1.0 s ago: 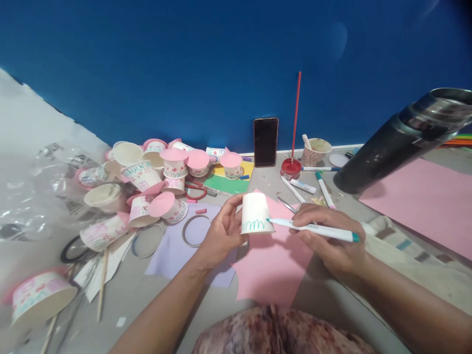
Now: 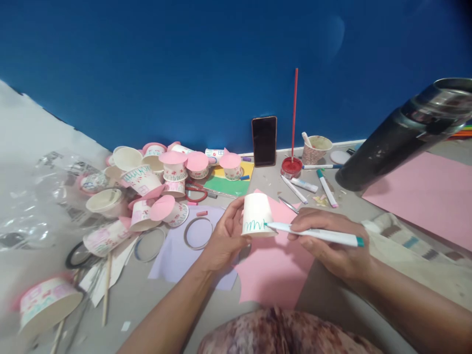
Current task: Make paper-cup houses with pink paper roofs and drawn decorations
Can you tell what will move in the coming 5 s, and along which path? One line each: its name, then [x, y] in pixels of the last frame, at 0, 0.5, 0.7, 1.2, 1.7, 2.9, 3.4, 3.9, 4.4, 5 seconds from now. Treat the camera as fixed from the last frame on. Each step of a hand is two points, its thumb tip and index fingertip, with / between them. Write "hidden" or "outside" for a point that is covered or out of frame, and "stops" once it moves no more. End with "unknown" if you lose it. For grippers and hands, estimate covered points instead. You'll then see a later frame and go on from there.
white paper cup with drawn windows and grass: [258, 214] [255, 212] [255, 212] [255, 212] [264, 225] [255, 223] [257, 221] [256, 219] [257, 217] [256, 214]
white marker with teal end: [317, 234] [322, 230] [324, 234] [328, 218] [290, 213] [301, 242] [305, 243] [312, 234] [317, 233] [321, 222]
left hand: [258, 241]/[248, 197] [257, 240]/[246, 195] [255, 241]/[244, 195] [255, 240]/[245, 195] [263, 255]/[251, 195] [254, 244]/[254, 206] [257, 243]/[252, 206] [256, 244]/[247, 204] [258, 243]/[245, 201] [257, 238]/[244, 199]
right hand: [298, 239]/[292, 233] [303, 234]/[296, 231] [303, 239]/[295, 235] [308, 220]/[297, 213] [273, 250]/[271, 205] [284, 246]/[282, 244] [288, 248]/[284, 246] [296, 241]/[291, 241] [302, 239]/[295, 237] [309, 222]/[300, 222]

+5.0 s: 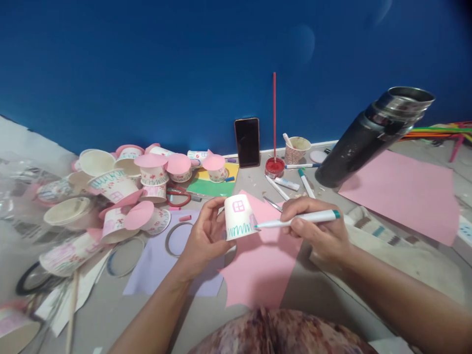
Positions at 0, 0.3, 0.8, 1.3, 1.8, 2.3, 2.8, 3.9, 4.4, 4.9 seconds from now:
white paper cup with drawn windows and grass: [240, 216] [240, 217] [250, 217] [259, 220] [239, 217] [238, 225] [241, 226] [237, 223] [248, 221] [247, 235]
white marker with teal end: [299, 220] [303, 193] [276, 207] [283, 205] [291, 205] [280, 239] [270, 250] [281, 219] [291, 183] [362, 141]
left hand: [241, 240]/[227, 201] [240, 231]/[230, 199] [249, 242]/[228, 193] [255, 260]/[228, 190] [232, 240]/[222, 203] [238, 241]/[228, 205] [250, 246]/[232, 206] [248, 237]/[227, 203] [254, 235]/[258, 214] [249, 238]/[253, 222]
right hand: [289, 221]/[281, 221] [294, 195]/[280, 190] [264, 260]/[259, 200] [276, 255]/[267, 195] [277, 213]/[272, 199] [267, 242]/[261, 240] [260, 253]/[252, 254] [272, 223]/[264, 218] [282, 198]/[283, 177] [393, 118]/[348, 140]

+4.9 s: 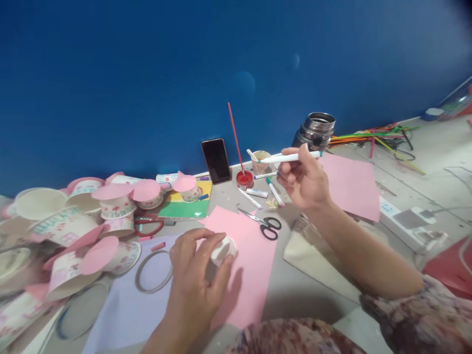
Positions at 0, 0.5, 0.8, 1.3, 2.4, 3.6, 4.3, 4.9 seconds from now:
white paper cup with drawn windows and grass: [223, 251] [221, 250] [221, 250] [221, 250] [221, 250] [221, 250] [221, 237] [202, 229]
white marker with teal end: [291, 157] [299, 191] [287, 188] [271, 200] [259, 209] [234, 216] [234, 206] [234, 206]
blue marker cap: [204, 197] [204, 197] [204, 197] [204, 197] [233, 207] [217, 209] [218, 201] [218, 201]
left hand: [220, 253]/[222, 237] [155, 280]/[154, 269] [133, 289]/[134, 282] unknown
right hand: [301, 142]/[284, 157] [295, 185]/[292, 190] [287, 188]/[282, 187] [271, 206]/[269, 202] [265, 209]/[255, 206] [261, 219]/[258, 216] [261, 220]/[260, 225] [265, 207]/[268, 213]

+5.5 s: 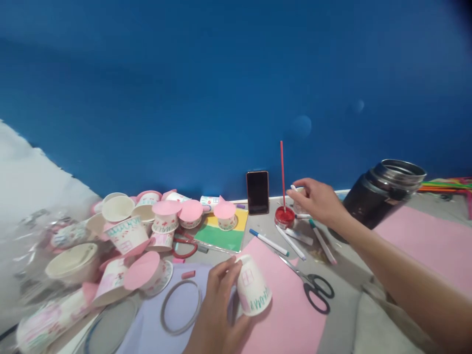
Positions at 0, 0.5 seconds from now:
left hand: [240, 302]/[240, 264] [244, 304]/[249, 270]
right hand: [287, 192]/[291, 190] [274, 195]/[279, 194]

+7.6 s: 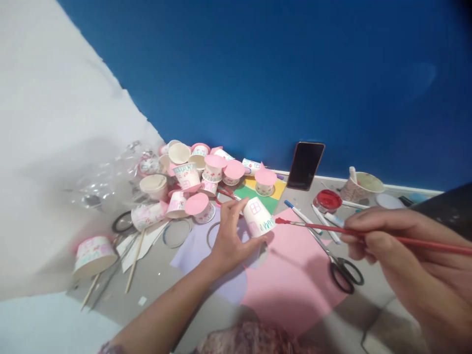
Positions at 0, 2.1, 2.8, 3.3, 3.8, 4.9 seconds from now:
white paper cup with drawn windows and grass: [258, 217] [260, 232] stops
red paintbrush: [376, 236] hidden [340, 224] [341, 225] [345, 225] [347, 227]
left hand: [265, 236]/[248, 200] [271, 257]/[257, 209] stops

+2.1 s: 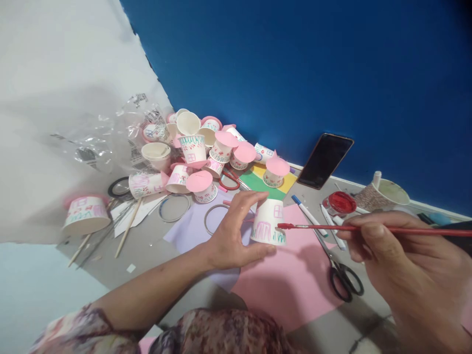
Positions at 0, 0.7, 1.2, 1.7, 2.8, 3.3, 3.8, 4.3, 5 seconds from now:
white paper cup with drawn windows and grass: [268, 222] [268, 223] [269, 222] [271, 224] [273, 223] [279, 223] [281, 225] [282, 226] [284, 230]
red paintbrush: hidden [377, 229] [378, 230] [385, 231] [389, 234] [412, 235] [412, 239] stops
left hand: [276, 250]/[270, 196] [275, 251]/[270, 196] [276, 251]/[270, 195] [280, 255]/[273, 197] [279, 253]/[272, 196] [273, 250]/[275, 197] [272, 251]/[278, 200] [275, 253]/[280, 204] [276, 255]/[282, 206]

